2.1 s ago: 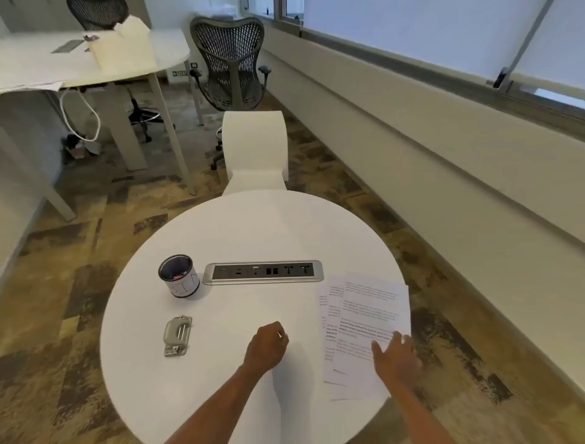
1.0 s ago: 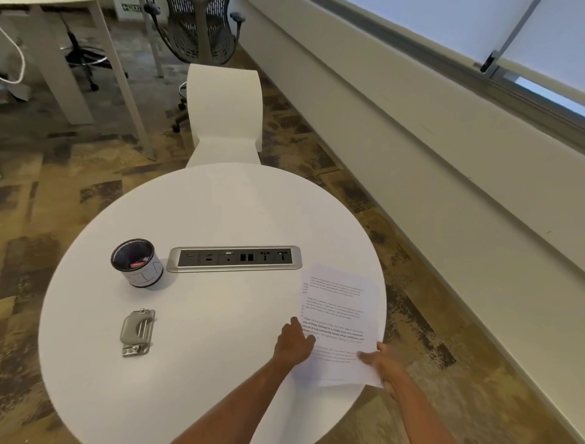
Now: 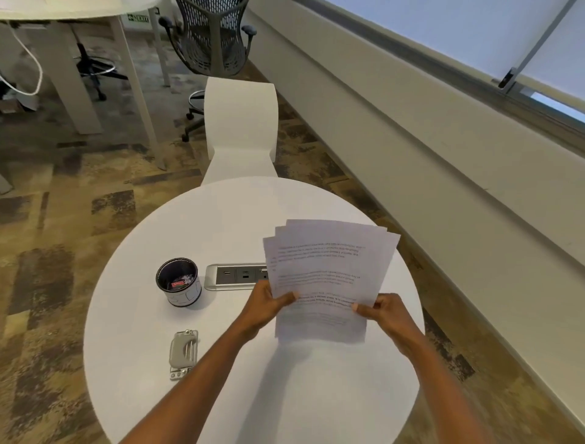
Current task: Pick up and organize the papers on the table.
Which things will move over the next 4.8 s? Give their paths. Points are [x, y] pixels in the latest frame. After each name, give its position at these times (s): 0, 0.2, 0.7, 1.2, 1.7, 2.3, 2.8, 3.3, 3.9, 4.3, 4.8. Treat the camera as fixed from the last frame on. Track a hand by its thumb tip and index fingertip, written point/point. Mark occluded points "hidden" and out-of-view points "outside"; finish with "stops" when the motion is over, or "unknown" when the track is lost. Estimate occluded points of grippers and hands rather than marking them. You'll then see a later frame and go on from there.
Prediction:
stack of printed white papers: [327, 282] [318, 284] [317, 291] [317, 295] [310, 299] [325, 305] [305, 311] [309, 320] [305, 325] [329, 298] [321, 285]
left hand: [298, 293]/[300, 282] [289, 292]/[292, 276] [293, 301]/[293, 283] [287, 299]/[288, 287] [288, 318]/[286, 304] [272, 294]/[262, 267] [255, 312]/[256, 302] [261, 328]/[260, 308] [258, 333]/[256, 316] [265, 292]/[254, 268] [294, 286]/[298, 278]
right hand: [350, 307]/[348, 297] [338, 299]/[340, 280] [336, 309]/[336, 293] [340, 308]/[335, 305] [331, 325]/[326, 316] [351, 279]/[339, 279] [360, 325]/[353, 313] [354, 325]/[355, 309] [351, 340]/[348, 328] [372, 279]/[365, 281] [363, 267]/[363, 245]

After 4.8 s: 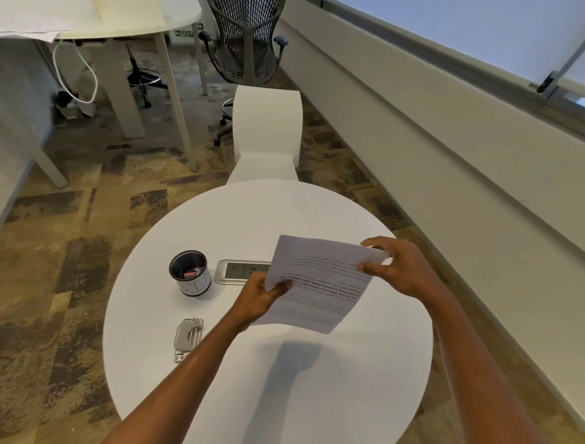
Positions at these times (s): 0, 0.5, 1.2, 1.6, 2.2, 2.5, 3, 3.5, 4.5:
stack of printed white papers: [316, 283] [311, 288] [313, 299] [313, 280] [308, 283] [309, 296] [307, 316] [310, 310] [311, 289]
left hand: [289, 281]/[295, 275] [285, 289]/[288, 279] [281, 303]/[275, 284] [273, 267]/[254, 233] [259, 276]/[260, 270] [257, 291]/[258, 279] [252, 307]/[257, 298] [257, 297]/[252, 281] [277, 274]/[285, 272]
right hand: [357, 267]/[360, 247] [334, 301]/[332, 292] [340, 321]/[335, 315] [353, 276]/[346, 278] [359, 306]/[354, 291] [353, 306]/[352, 292] [353, 329]/[351, 318] [359, 311]/[354, 307] [346, 287]/[344, 267]

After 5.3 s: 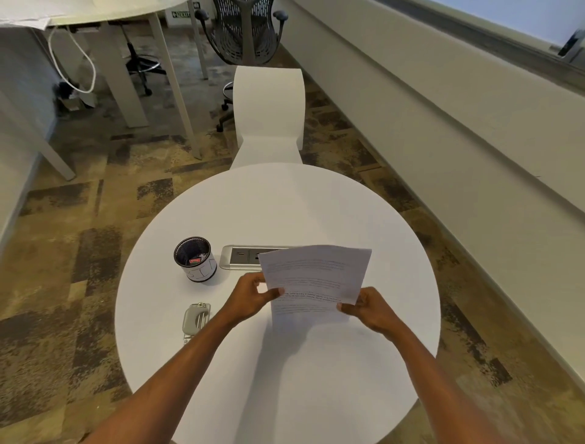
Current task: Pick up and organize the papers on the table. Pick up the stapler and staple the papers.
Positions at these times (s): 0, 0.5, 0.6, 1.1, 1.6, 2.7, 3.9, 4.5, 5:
stack of printed white papers: [314, 283] [314, 303] [317, 287] [321, 293] [325, 316] [346, 332] [319, 322] stops
grey metal hole punch (stapler): [196, 320] [196, 320] [196, 320] [196, 320] [168, 322] [281, 314] stops
left hand: [284, 288]/[287, 275] [281, 288]/[286, 282] [280, 287]/[285, 281] [187, 299]/[185, 308] [196, 310]/[189, 324] [278, 308]/[275, 319] [280, 312]/[267, 325] [279, 313]/[259, 325] [279, 314]/[258, 324]
right hand: [338, 305]/[334, 296] [340, 303]/[336, 301] [341, 295]/[337, 295] [342, 295]/[340, 294] [346, 315]/[343, 314] [365, 336]/[364, 334] [337, 324]/[337, 321] stops

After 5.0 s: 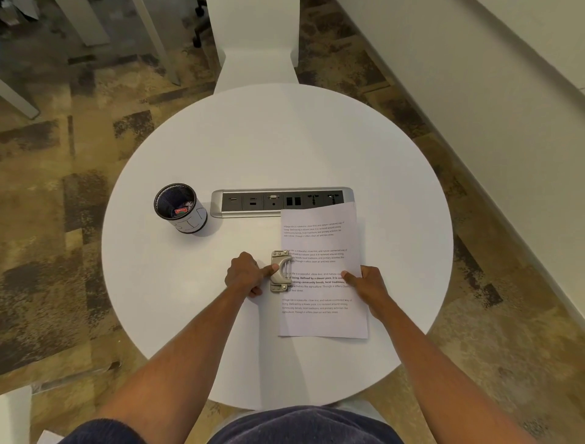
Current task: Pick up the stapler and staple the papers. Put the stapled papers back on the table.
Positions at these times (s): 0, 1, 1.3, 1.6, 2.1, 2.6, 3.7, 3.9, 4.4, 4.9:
stack of printed white papers: [322, 271] [328, 273] [339, 270] [337, 271] [335, 273] [340, 265] [378, 221] [373, 225] [384, 211] [388, 280]
grey metal hole punch (stapler): [281, 271] [275, 274] [250, 269] [204, 272] [180, 279] stops
left hand: [280, 265]/[258, 277] [272, 269]/[265, 277] [243, 265]/[240, 276] [200, 266]/[199, 274] [175, 273]/[175, 280] [173, 268]/[169, 275] [322, 233]/[324, 229] [320, 235]/[320, 233] [331, 227]/[334, 224] [344, 285]/[342, 286]
right hand: [343, 273]/[341, 270] [348, 275]/[347, 272] [359, 273]/[358, 269] [358, 272]/[357, 268] [355, 273]/[354, 270] [360, 267]/[358, 264] [396, 246]/[396, 236] [394, 253]/[393, 244] [412, 242]/[409, 233] [413, 290]/[412, 290]

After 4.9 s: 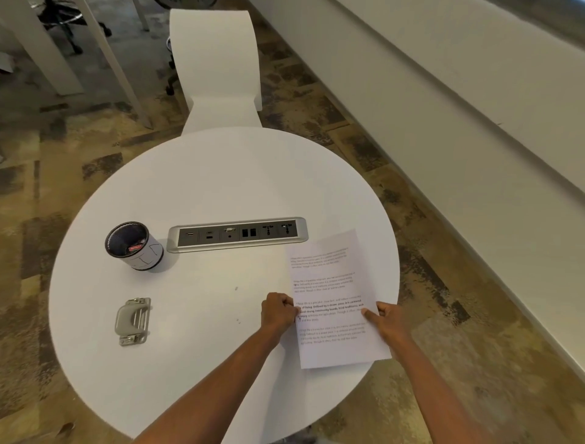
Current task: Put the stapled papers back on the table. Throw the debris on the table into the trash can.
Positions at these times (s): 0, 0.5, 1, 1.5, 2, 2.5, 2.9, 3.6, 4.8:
left hand: [298, 311]/[295, 312] [299, 310]/[297, 306] [258, 306]/[257, 305] [238, 326]/[236, 333] [237, 338]/[239, 339] [229, 355]/[234, 342] [163, 310]/[170, 311] [104, 233]/[108, 226] [221, 322]/[226, 328]
right hand: [363, 311]/[361, 311] [365, 312]/[367, 317] [349, 296]/[350, 298] [242, 290]/[248, 296] [236, 285]/[239, 289] [248, 289]/[248, 291] [259, 285]/[254, 289] [147, 230]/[143, 234] [229, 253]/[225, 255]

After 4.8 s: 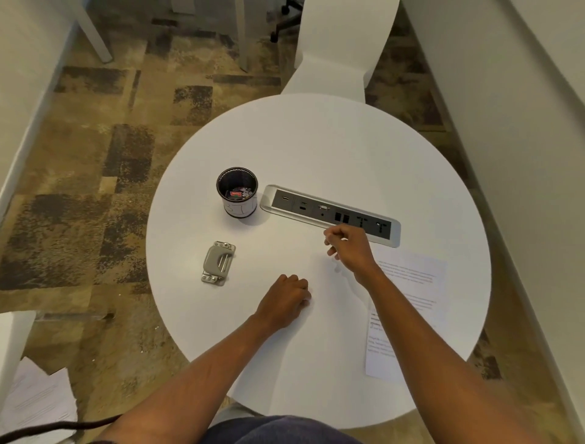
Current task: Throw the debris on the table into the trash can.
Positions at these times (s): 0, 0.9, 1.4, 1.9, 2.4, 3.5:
left hand: [299, 298]/[301, 305] [290, 312]/[297, 318] [300, 301]/[302, 306] [296, 300]/[298, 306] [298, 297]/[294, 303] [228, 183]/[235, 181]
right hand: [331, 236]/[325, 236] [361, 298]/[359, 289] [377, 318]/[386, 298] stops

